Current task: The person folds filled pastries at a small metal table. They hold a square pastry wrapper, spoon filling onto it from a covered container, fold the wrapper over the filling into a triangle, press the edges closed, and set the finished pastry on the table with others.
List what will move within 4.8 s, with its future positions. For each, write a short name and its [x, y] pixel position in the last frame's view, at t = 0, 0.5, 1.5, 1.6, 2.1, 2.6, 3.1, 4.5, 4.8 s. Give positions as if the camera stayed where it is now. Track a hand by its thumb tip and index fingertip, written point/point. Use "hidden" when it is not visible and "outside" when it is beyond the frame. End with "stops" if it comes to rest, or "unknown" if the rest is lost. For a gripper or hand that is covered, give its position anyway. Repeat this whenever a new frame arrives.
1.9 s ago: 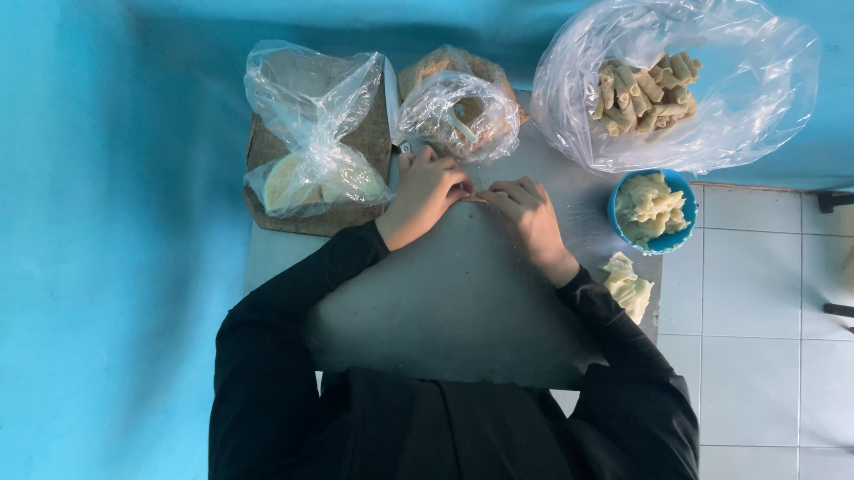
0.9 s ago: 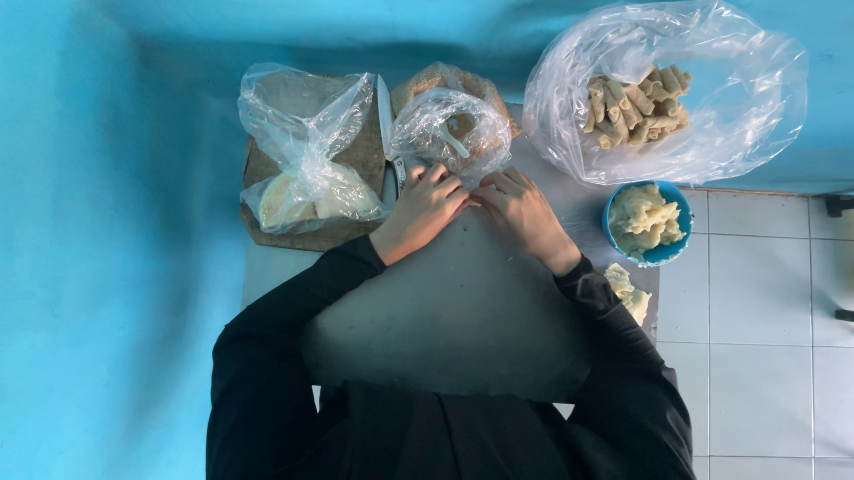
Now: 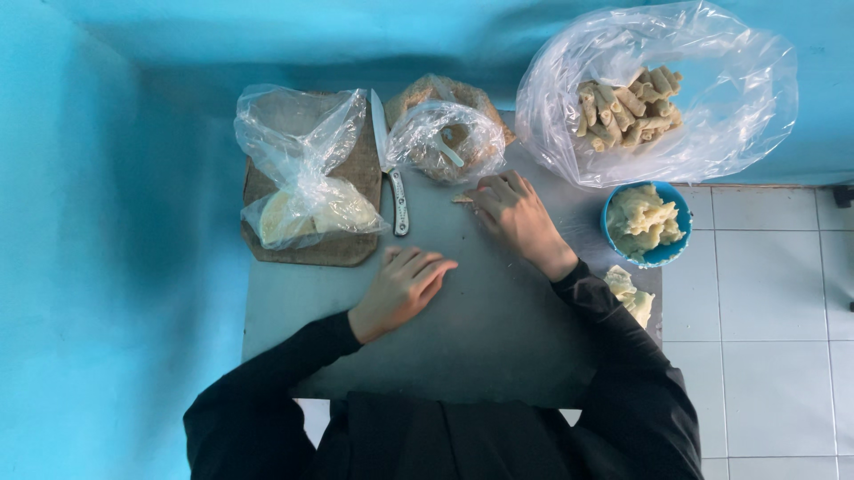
small rolled pastry: [466, 199] [468, 219] hidden hidden hidden hidden hidden hidden hidden
clear plastic bag of pastry wrappers: [311, 191] [311, 191] [311, 191] [311, 191] [311, 191] [304, 170] [250, 185] [364, 176] [365, 177]
left hand: [440, 278]/[452, 263] [430, 292]/[440, 279] [437, 295]/[448, 281] [440, 291]/[452, 277] [457, 267]/[468, 254] [458, 255]/[471, 241] [380, 191]/[381, 182] [369, 147]/[364, 140] [373, 147]/[366, 138]
right hand: [480, 212]/[470, 194] [476, 226]/[480, 215] [716, 75]/[704, 73] [679, 84]/[673, 75] [362, 122]/[343, 67] [328, 71]/[322, 65] [391, 84]/[392, 97] [383, 123]/[365, 115] [383, 126]/[364, 116]

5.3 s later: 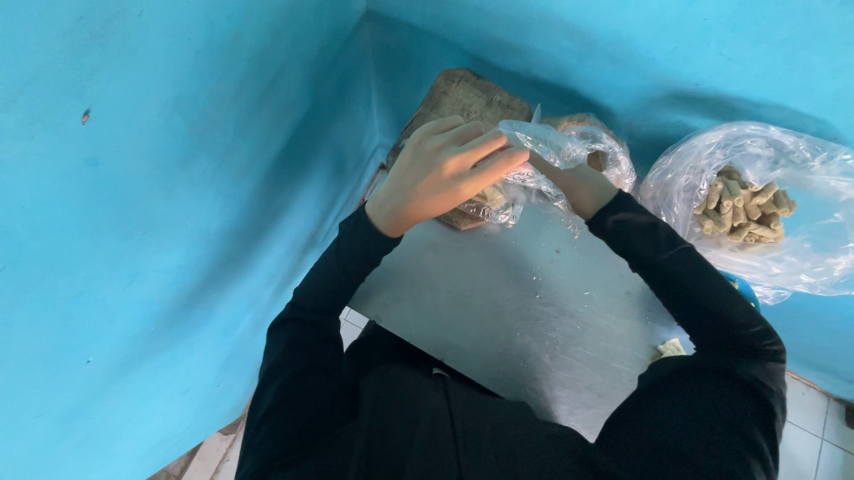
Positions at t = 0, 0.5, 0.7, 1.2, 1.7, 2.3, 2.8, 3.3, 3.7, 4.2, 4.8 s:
clear plastic bag of pastry wrappers: [512, 183] [486, 148] [498, 149] [491, 156] [479, 175] [476, 164] [478, 159] [470, 173] [467, 175] [475, 175] [514, 167]
stack of yellow pastry wrappers: hidden [522, 155] [576, 156] [544, 174] [524, 186] [520, 203] [507, 200] [495, 198] [510, 182] [558, 209] [644, 218]
left hand: [510, 165]/[516, 152] [514, 209]/[462, 138] [496, 167]/[499, 143] [497, 133]/[500, 135] [480, 188]/[481, 152] [483, 145]/[469, 157] [484, 180]/[478, 128] [435, 212]/[454, 152] [447, 203]/[463, 137] [485, 207]/[488, 114] [617, 224]/[625, 234]
right hand: [506, 170]/[489, 150] [540, 155]/[545, 140] [607, 158]/[615, 133] [512, 215]/[498, 173] [503, 159]/[502, 174] [510, 169]/[518, 141] [457, 178]/[466, 151] [457, 199]/[467, 157] [471, 149]/[484, 181] [578, 200]/[558, 174] [653, 234]/[716, 198]

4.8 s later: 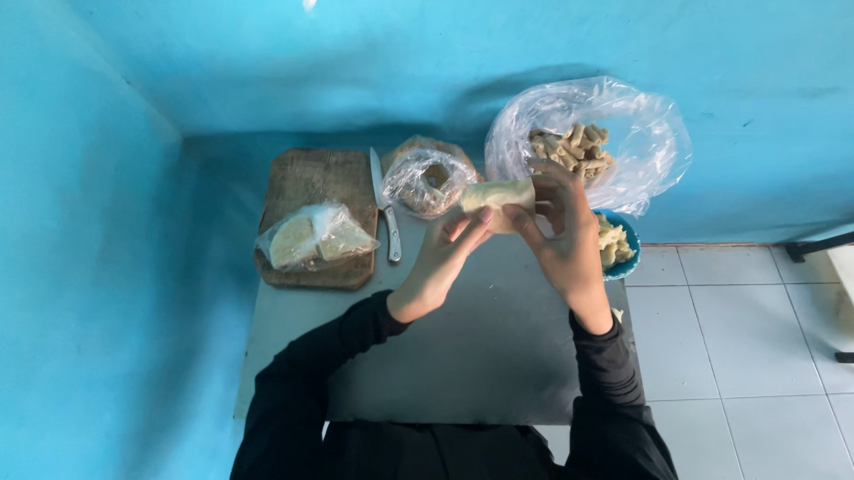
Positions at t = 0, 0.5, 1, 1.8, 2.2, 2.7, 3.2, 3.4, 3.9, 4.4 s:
stack of yellow pastry wrappers: [498, 201] [491, 200] [496, 219] [430, 195] [436, 199] [442, 203] [440, 204] [446, 205] [476, 208] [511, 187]
thin single pastry wrapper: hidden hidden [538, 203] [462, 259] [459, 268] [466, 274] [462, 276] [463, 275] [467, 267] [467, 267]
left hand: [484, 216]/[499, 218] [477, 215]/[501, 207] [479, 213]/[494, 221] [405, 186]/[426, 183] [409, 194]/[430, 189] [416, 199]/[437, 196] [413, 203]/[435, 199] [418, 202]/[438, 194] [445, 204]/[461, 203] [470, 204]/[456, 159]
right hand: [507, 214]/[532, 163] [504, 213]/[516, 193] [557, 184]/[548, 178] [462, 243]/[454, 233] [474, 271]/[465, 250] [479, 289]/[469, 272] [473, 294]/[467, 280] [466, 299]/[466, 279] [531, 240]/[544, 226] [513, 209]/[525, 194]

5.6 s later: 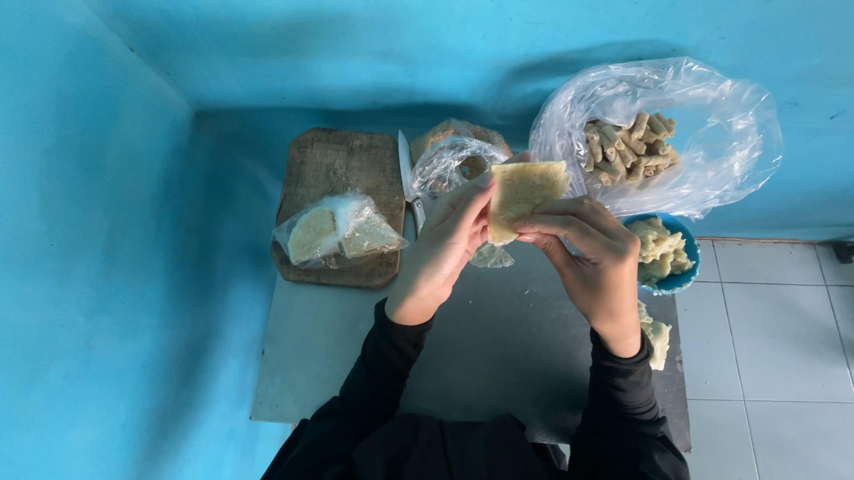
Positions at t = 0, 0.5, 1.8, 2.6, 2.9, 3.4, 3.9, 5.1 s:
stack of yellow pastry wrappers: [526, 196] [533, 179] [542, 179] [539, 179] [535, 180] [531, 172] [532, 198] [496, 188]
thin single pastry wrapper: hidden hidden hidden hidden [529, 202] [509, 198] [589, 177] [515, 232]
left hand: [486, 177]/[522, 164] [514, 211]/[519, 171] [502, 198]/[529, 176] [512, 220]/[531, 182] [505, 211]/[530, 174] [499, 198]/[518, 168] [509, 206]/[530, 187] [456, 197]/[481, 164]
right hand: [522, 236]/[526, 218] [543, 210]/[548, 196] [529, 215]/[536, 202] [528, 213]/[530, 204] [548, 202]/[551, 198] [514, 216]/[531, 198] [623, 162]/[615, 158] [512, 239]/[502, 219]

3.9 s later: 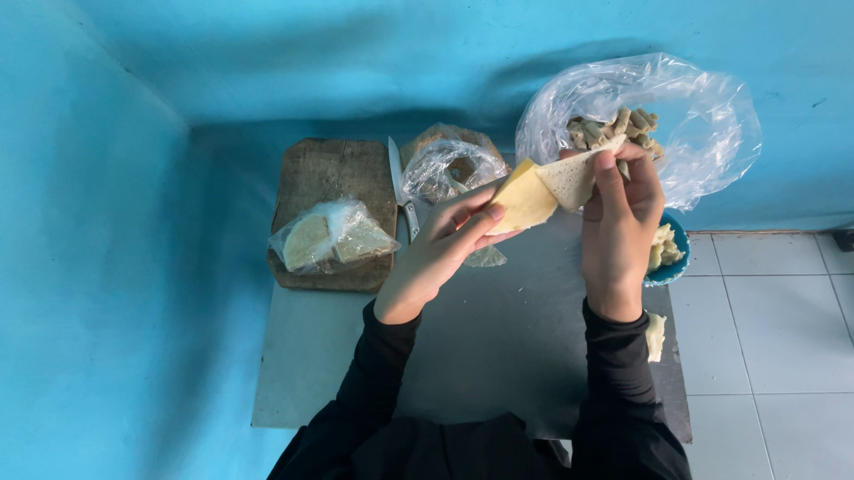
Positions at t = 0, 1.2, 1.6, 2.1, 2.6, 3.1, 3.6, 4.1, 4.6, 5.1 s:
stack of yellow pastry wrappers: [523, 199] [486, 190] [490, 192] [491, 193] [491, 191] [507, 193] [509, 187] [503, 181] [505, 170] [503, 154]
thin single pastry wrapper: [576, 176] [508, 235] [483, 252] [483, 254] [479, 255] [464, 268] stops
thin single pastry wrapper: hidden hidden hidden hidden hidden hidden hidden hidden [489, 196] [514, 170]
left hand: [500, 208]/[521, 188] [447, 201]/[470, 167] [453, 201]/[468, 168] [448, 208]/[463, 177] [448, 205]/[463, 169] [469, 194]/[496, 170] [462, 195]/[485, 176] [496, 231]/[505, 167] [475, 208]/[489, 167] [469, 188]/[485, 142]
right hand: [610, 161]/[602, 157] [508, 241]/[497, 222] [500, 273]/[480, 244] [496, 277]/[479, 249] [469, 284]/[471, 257] [505, 251]/[515, 237] [483, 239]/[488, 219] [499, 222]/[501, 202] [500, 210]/[507, 196] [529, 179]/[539, 172]

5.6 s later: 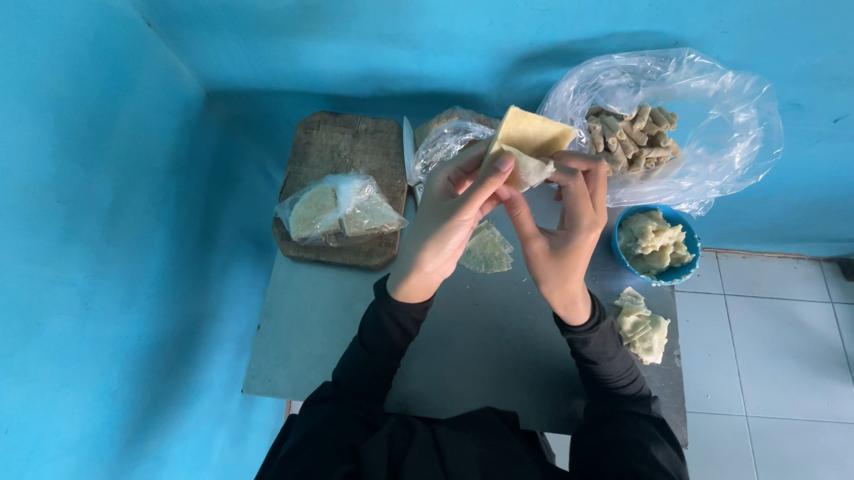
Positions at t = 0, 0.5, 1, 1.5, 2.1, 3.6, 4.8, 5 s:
stack of yellow pastry wrappers: [528, 144] [514, 165] [479, 160] [488, 159] [511, 170] [514, 165] [500, 150] [502, 154]
thin single pastry wrapper: [528, 168] [573, 156] [585, 150] [506, 248] [497, 256] [486, 258] stops
left hand: [502, 163]/[521, 155] [494, 169]/[512, 151] [447, 171]/[459, 148] [450, 168]/[464, 140] [476, 179]/[488, 145] [482, 163]/[511, 152] [485, 189]/[498, 153] [485, 189]/[495, 140]
right hand: [502, 188]/[535, 171] [594, 157]/[594, 153] [622, 144]/[606, 132] [519, 242]/[511, 222] [509, 282]/[497, 260] [488, 214]/[499, 198] [500, 192]/[503, 176] [509, 191]/[511, 176]

